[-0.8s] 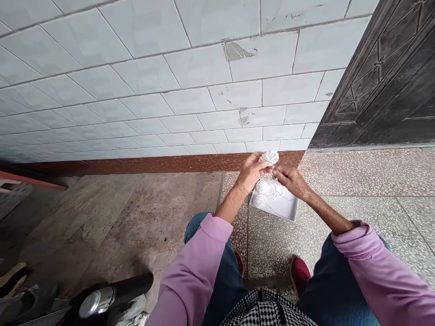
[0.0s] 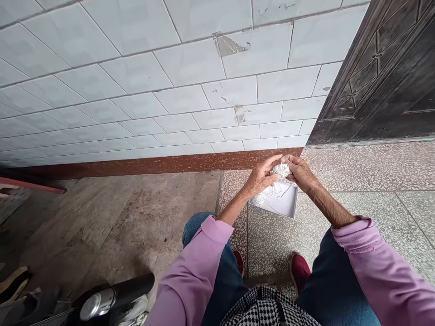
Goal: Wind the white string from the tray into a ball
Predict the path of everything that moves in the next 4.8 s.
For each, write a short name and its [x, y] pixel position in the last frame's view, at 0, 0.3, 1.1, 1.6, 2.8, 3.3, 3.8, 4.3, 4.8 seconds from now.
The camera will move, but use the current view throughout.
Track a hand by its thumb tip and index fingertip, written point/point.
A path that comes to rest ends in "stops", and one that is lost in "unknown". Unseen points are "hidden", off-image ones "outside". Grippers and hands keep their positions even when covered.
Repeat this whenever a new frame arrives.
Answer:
small ball of white string: [281, 170] [275, 160] [266, 161] [273, 166] [273, 161] [275, 167] [263, 158] [279, 176] [265, 159]
left hand: [281, 177]/[282, 157] [277, 164]/[275, 154] [273, 164]/[266, 160] [276, 170]/[271, 163] [273, 166]/[267, 158] [272, 162]/[266, 165] [267, 156]/[259, 157] [281, 179]/[279, 174] [270, 163]/[259, 158]
right hand: [278, 159]/[286, 167] [276, 164]/[276, 166] [268, 176]/[272, 184] [273, 168]/[277, 177] [272, 168]/[267, 160] [275, 167]/[278, 174] [270, 171]/[271, 178] [281, 161]/[288, 171] [267, 174]/[269, 182]

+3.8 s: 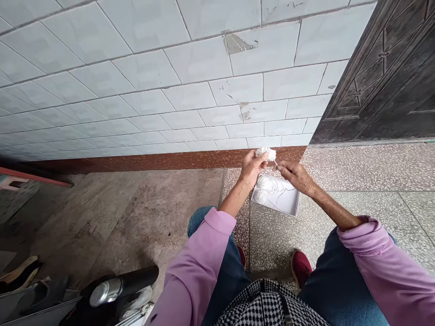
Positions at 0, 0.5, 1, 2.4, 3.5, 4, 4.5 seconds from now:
small ball of white string: [267, 154] [284, 172] [269, 155] [273, 153] [280, 154] [272, 158] [277, 158]
left hand: [271, 152]/[264, 153] [286, 174]/[283, 171] [274, 159]/[264, 154] [275, 160]/[274, 147] [278, 157]/[274, 150] [279, 164]/[271, 158] [280, 163]/[274, 152]
right hand: [274, 167]/[275, 174] [286, 156]/[292, 167] [271, 170]/[273, 178] [265, 148]/[280, 156] [279, 152]/[285, 163] [275, 156]/[284, 167] [277, 148]/[288, 160]

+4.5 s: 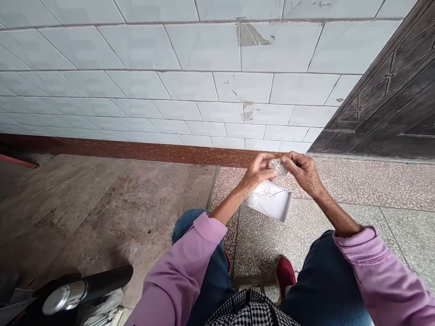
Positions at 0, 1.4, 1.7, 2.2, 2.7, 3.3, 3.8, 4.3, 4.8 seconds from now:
small ball of white string: [278, 167] [266, 161] [273, 167] [268, 169] [265, 157] [271, 162] [271, 165] [280, 168] [270, 161]
left hand: [280, 172]/[275, 160] [268, 159]/[264, 161] [271, 167]/[271, 164] [270, 173]/[265, 171] [264, 158]/[260, 157] [272, 164]/[267, 157] [272, 172]/[274, 162] [282, 170]/[282, 166] [274, 163]/[271, 158]
right hand: [281, 157]/[289, 170] [273, 170]/[274, 177] [277, 174]/[280, 183] [277, 171]/[281, 180] [272, 168]/[273, 177] [274, 165]/[278, 177] [278, 166]/[280, 175] [288, 159]/[289, 167] [288, 162]/[294, 173]

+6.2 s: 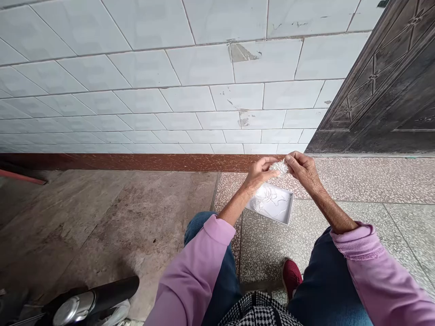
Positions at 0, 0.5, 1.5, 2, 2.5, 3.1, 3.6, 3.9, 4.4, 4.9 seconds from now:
small ball of white string: [279, 168] [281, 168] [266, 162] [270, 165] [281, 171] [282, 170] [265, 161] [277, 170] [271, 160] [272, 170]
left hand: [281, 173]/[278, 163] [286, 171]/[280, 163] [273, 161]/[262, 158] [276, 171]/[269, 164] [282, 176]/[279, 169] [282, 176]/[279, 166] [269, 168]/[261, 157] [277, 175]/[278, 165] [274, 162]/[268, 154] [276, 169]/[276, 166]
right hand: [284, 156]/[289, 168] [283, 157]/[289, 166] [267, 183]/[272, 192] [282, 164]/[283, 173] [288, 158]/[291, 167] [283, 157]/[287, 168] [272, 173]/[276, 182] [284, 159]/[287, 167] [270, 172]/[275, 180] [279, 163]/[287, 171]

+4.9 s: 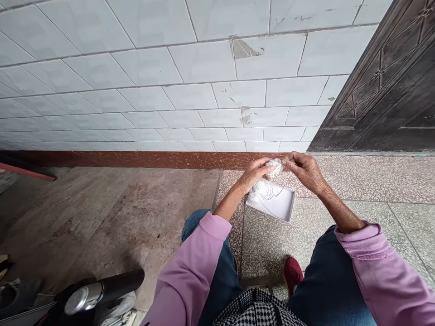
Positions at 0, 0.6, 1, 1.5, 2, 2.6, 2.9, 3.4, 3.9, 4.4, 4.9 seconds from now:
small ball of white string: [274, 168] [279, 168] [276, 163] [272, 165] [271, 157] [270, 162] [277, 174] [262, 160] [264, 158] [276, 159] [265, 157]
left hand: [277, 167]/[278, 163] [281, 172]/[281, 163] [279, 167]/[276, 162] [279, 167]/[272, 165] [275, 161]/[271, 157] [271, 161]/[270, 160] [279, 178]/[276, 173] [264, 163]/[263, 158] [264, 156]/[260, 156] [272, 158]/[270, 157] [269, 160]/[262, 155]
right hand: [280, 160]/[289, 168] [285, 157]/[293, 164] [282, 156]/[287, 166] [277, 160]/[282, 165] [279, 155]/[283, 160] [275, 169]/[287, 177] [279, 164]/[292, 172] [280, 164]/[280, 166] [274, 168]/[279, 174] [280, 160]/[283, 169] [269, 168]/[271, 176]

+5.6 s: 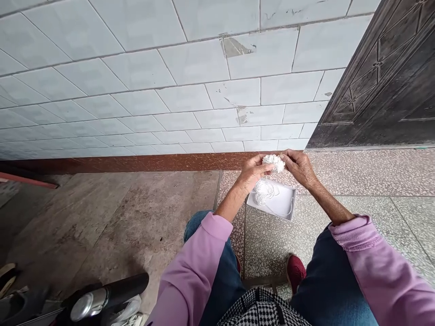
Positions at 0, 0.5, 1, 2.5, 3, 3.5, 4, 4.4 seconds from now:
small ball of white string: [274, 163] [261, 159] [273, 164] [270, 161] [270, 163] [274, 164] [265, 155] [279, 170]
left hand: [275, 165]/[270, 159] [266, 164]/[261, 156] [272, 166]/[269, 158] [269, 163]/[264, 152] [271, 168]/[265, 156] [278, 169]/[276, 160] [271, 160]/[260, 154] [280, 179]/[273, 167]
right hand: [278, 155]/[282, 164] [269, 167]/[272, 175] [272, 164]/[277, 172] [272, 160]/[279, 168] [277, 157]/[282, 166] [277, 153]/[285, 163] [266, 171]/[271, 178] [278, 155]/[289, 165]

